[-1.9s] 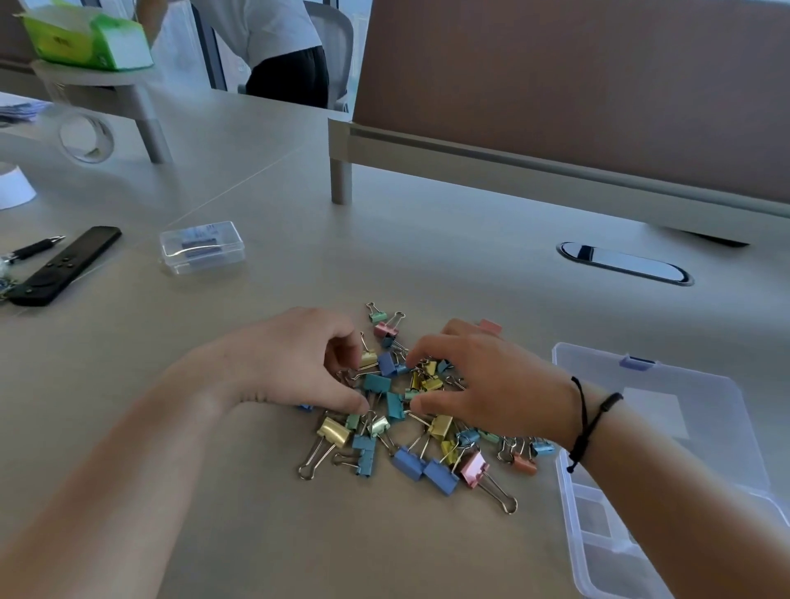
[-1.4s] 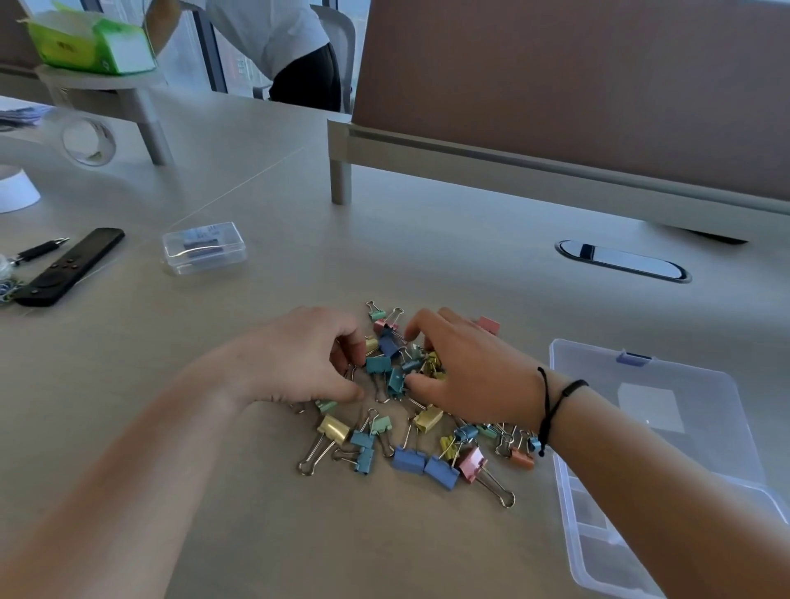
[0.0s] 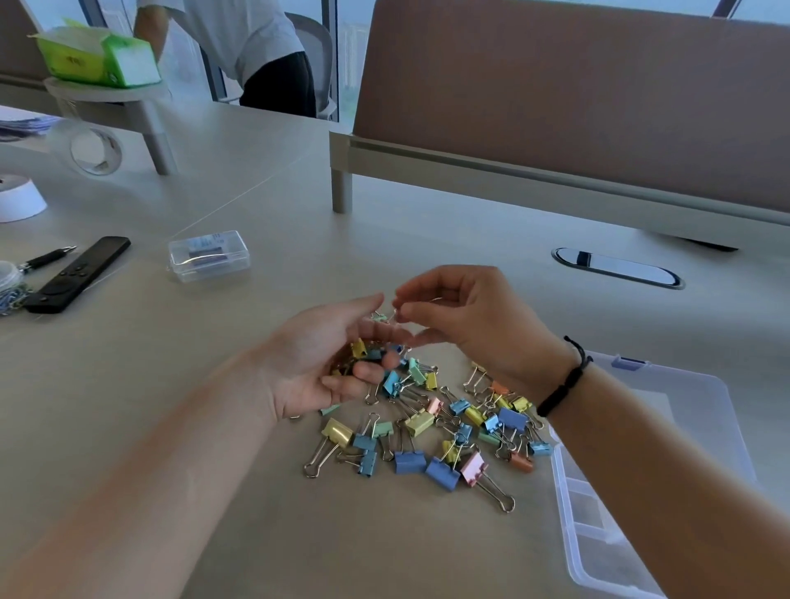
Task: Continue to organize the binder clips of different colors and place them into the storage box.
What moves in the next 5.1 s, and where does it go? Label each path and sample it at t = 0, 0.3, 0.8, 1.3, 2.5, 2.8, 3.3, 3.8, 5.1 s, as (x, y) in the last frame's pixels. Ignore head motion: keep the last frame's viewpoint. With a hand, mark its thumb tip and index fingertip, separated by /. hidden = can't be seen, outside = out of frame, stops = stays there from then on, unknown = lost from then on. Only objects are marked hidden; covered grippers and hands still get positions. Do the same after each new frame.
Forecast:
handful of mixed binder clips: (359, 354) (344, 360) (319, 368) (358, 336) (643, 431) (635, 438) (645, 455) (644, 449) (684, 474)
small green binder clip: (416, 373) (416, 373) (424, 371) (447, 353) (721, 487) (697, 502) (719, 502) (694, 497) hidden
small yellow binder clip: hidden hidden hidden hidden (728, 520) (732, 527) (740, 539) stops
small mint green binder clip: (330, 408) (330, 408) (344, 401) hidden (673, 409) hidden hidden hidden hidden
left hand: (388, 302)/(405, 342) (377, 334)/(349, 346) (344, 414)/(357, 393) (395, 355)/(389, 350) (651, 419)/(677, 441) (654, 381)/(653, 437) (695, 399)/(644, 433) (679, 405)/(665, 443) (698, 446)/(681, 492)
right hand: (405, 312)/(399, 301) (425, 384)/(400, 358) (419, 381)/(404, 363) (447, 369)/(435, 351) (709, 507)/(709, 478) (701, 518)/(687, 502) (706, 509)/(740, 510) (746, 487)/(709, 500) (667, 509)/(687, 501)

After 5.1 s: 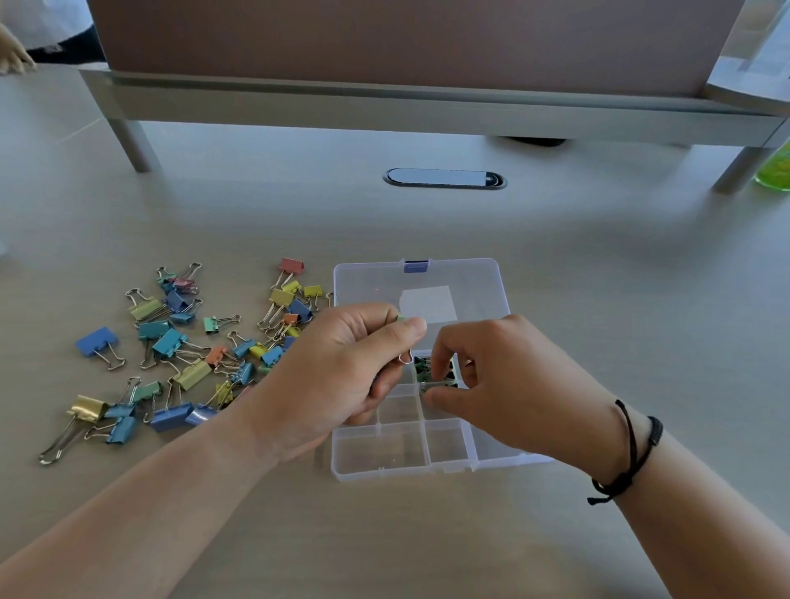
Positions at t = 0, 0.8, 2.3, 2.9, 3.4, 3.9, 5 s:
handful of mixed binder clips: (401, 352) (372, 343) (399, 373) hidden hidden hidden (387, 361)
small mint green binder clip: hidden (421, 317) (430, 389) (433, 386) (436, 385) (437, 386) hidden
left hand: (417, 323)/(394, 369) (439, 327)/(458, 331) (443, 404)/(428, 396) (430, 398)/(423, 385) (441, 390)/(423, 372) (446, 398)/(422, 371) (425, 391)/(420, 392)
right hand: (419, 388)/(435, 376) (434, 343)/(439, 358) (428, 397)/(448, 399) (428, 388)/(452, 393) (485, 342)/(464, 332) (462, 333)/(458, 331) (437, 392)/(435, 398)

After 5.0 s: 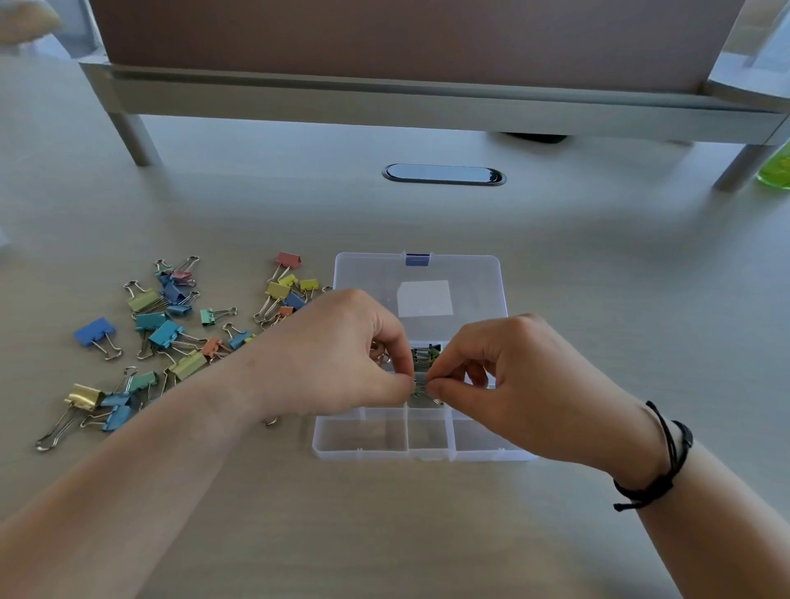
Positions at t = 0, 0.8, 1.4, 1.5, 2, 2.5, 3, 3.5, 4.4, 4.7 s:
handful of mixed binder clips: (379, 353) (386, 354) (391, 355) (390, 355) (381, 353) (380, 348) (380, 353) (378, 344) (374, 327) hidden
left hand: (416, 384)/(411, 384) (432, 383)/(416, 378) (427, 389)/(417, 366) (427, 387)/(420, 365) (436, 381)/(421, 379) (436, 374)/(417, 384) (437, 384)/(419, 385) (428, 307)/(412, 345) (429, 355)/(446, 347) (423, 374)/(425, 373)
right hand: (428, 384)/(426, 391) (448, 354)/(444, 361) (435, 381)/(429, 385) (435, 379)/(428, 386) (437, 372)/(450, 390) (437, 372)/(439, 381) (429, 371)/(427, 386) (418, 379)/(438, 382) (426, 348)/(427, 344) (430, 369)/(422, 370)

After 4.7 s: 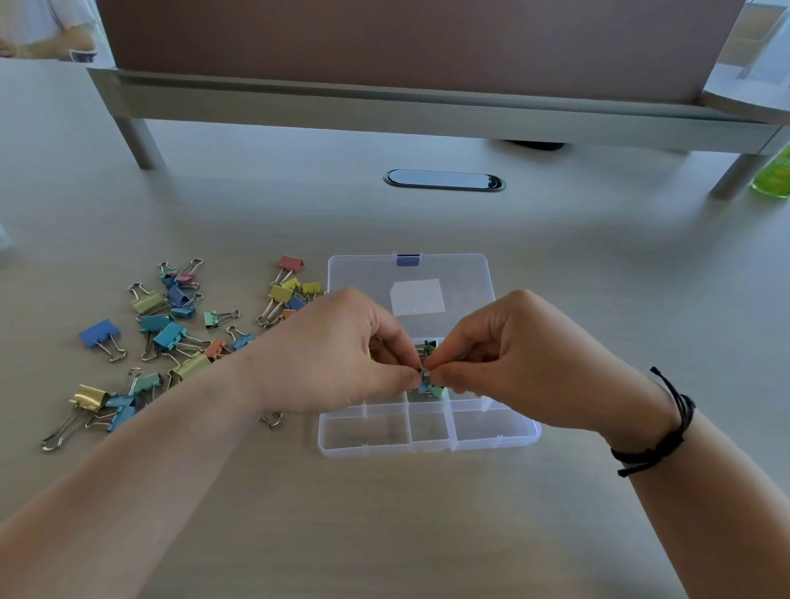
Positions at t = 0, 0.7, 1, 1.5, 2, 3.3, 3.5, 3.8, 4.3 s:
small light blue binder clip: (425, 380) (417, 391) (415, 392) (413, 393) (413, 393) hidden hidden hidden hidden
left hand: (424, 377)/(426, 376) (420, 385)/(414, 386) (417, 379)/(415, 379) (421, 254)/(438, 312) (425, 264)/(424, 324) (427, 383)/(418, 378) (401, 352)/(394, 359) (204, 259)/(214, 270) (140, 356)/(142, 329)
right hand: (432, 372)/(424, 373) (431, 403)/(410, 404) (425, 400)/(407, 404) (393, 366)/(398, 361) (410, 375)/(403, 355) (432, 388)/(413, 402) (412, 377)/(396, 386) (263, 326)/(243, 310) (201, 325)/(200, 314)

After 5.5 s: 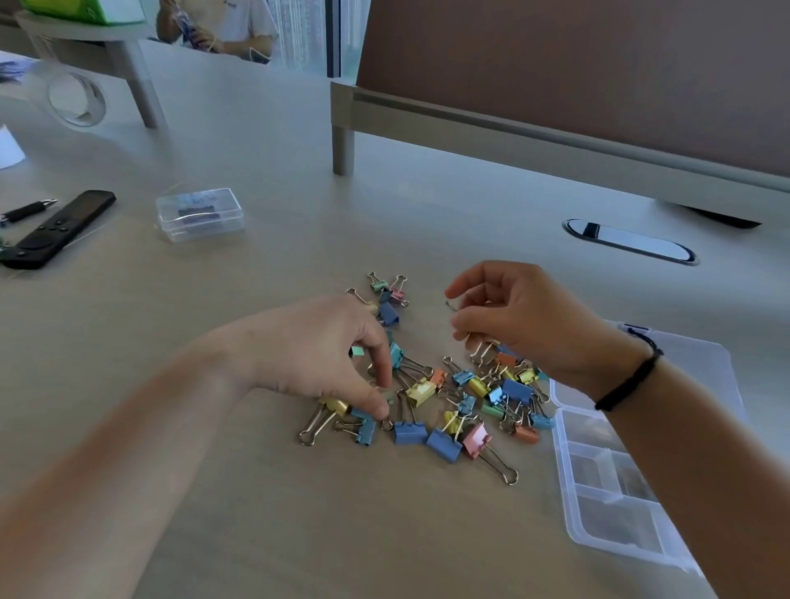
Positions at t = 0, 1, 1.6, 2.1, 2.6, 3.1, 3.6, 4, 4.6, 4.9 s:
handful of green, blue and yellow clips: (358, 352) (361, 357) (361, 358) (351, 345) (346, 341) (377, 325) (402, 339) hidden hidden hidden
small orange binder clip: (438, 377) (438, 377) hidden hidden (455, 369) (464, 354) (473, 338) (590, 380) (710, 457) (722, 493)
small teal binder clip: hidden hidden hidden hidden hidden hidden hidden (670, 399) (710, 438) (731, 458)
left hand: (401, 410)/(394, 388) (395, 395)/(410, 384) (380, 389)/(419, 383) (389, 403)/(400, 370) (384, 390)/(377, 371) (412, 297)/(396, 326) (442, 304)/(442, 326) (493, 375)/(468, 363) (495, 366)/(473, 373) (488, 373)/(460, 394)
right hand: (453, 321)/(448, 303) (433, 379)/(424, 359) (434, 370)/(424, 363) (444, 359)/(425, 362) (459, 371)/(430, 357) (437, 373)/(441, 365) (475, 344)/(478, 339) (589, 389)/(598, 395) (701, 463)/(718, 464) (712, 500)/(732, 495)

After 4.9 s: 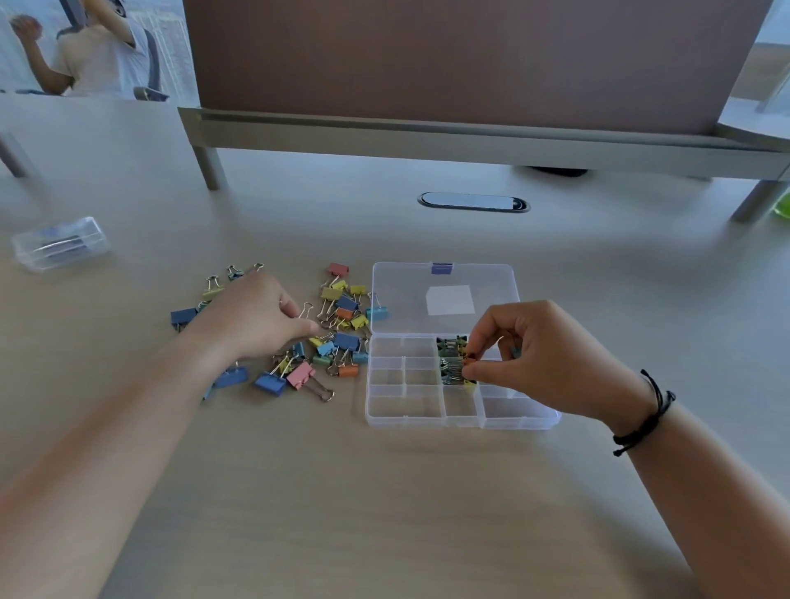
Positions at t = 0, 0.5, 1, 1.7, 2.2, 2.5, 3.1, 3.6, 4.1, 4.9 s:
clear plastic compartment box: (453, 342) (453, 342) (453, 342) (453, 342) (453, 342) (453, 342) (453, 342) (453, 342) (412, 345) (408, 343)
handful of green, blue and yellow clips: hidden hidden (398, 322) (386, 336) (389, 345) (389, 350) (382, 353) (386, 363) (392, 364) (393, 357)
small orange binder clip: (468, 363) (447, 358) hidden hidden hidden (423, 396) (426, 399) (426, 398) (421, 396) (425, 391)
small teal binder clip: (466, 335) (494, 354) (475, 343) (471, 368) (476, 364) (480, 361) (487, 354) (480, 372) (479, 354) (477, 327)
left hand: (321, 324)/(296, 345) (321, 303)/(303, 324) (432, 318)/(425, 326) (416, 334)/(412, 342) (420, 347)/(415, 354) (419, 358)/(416, 364) (425, 373)/(414, 374) (426, 391)/(419, 390) (429, 402)/(407, 392) (434, 399)/(414, 376)
right hand: (466, 371)/(473, 362) (443, 367)/(454, 359) (422, 352)/(435, 353) (424, 389)/(421, 387) (422, 392)/(408, 396) (424, 391)/(424, 398) (426, 358)/(433, 367) (427, 394)/(434, 401) (419, 402)/(433, 408) (462, 327)/(430, 312)

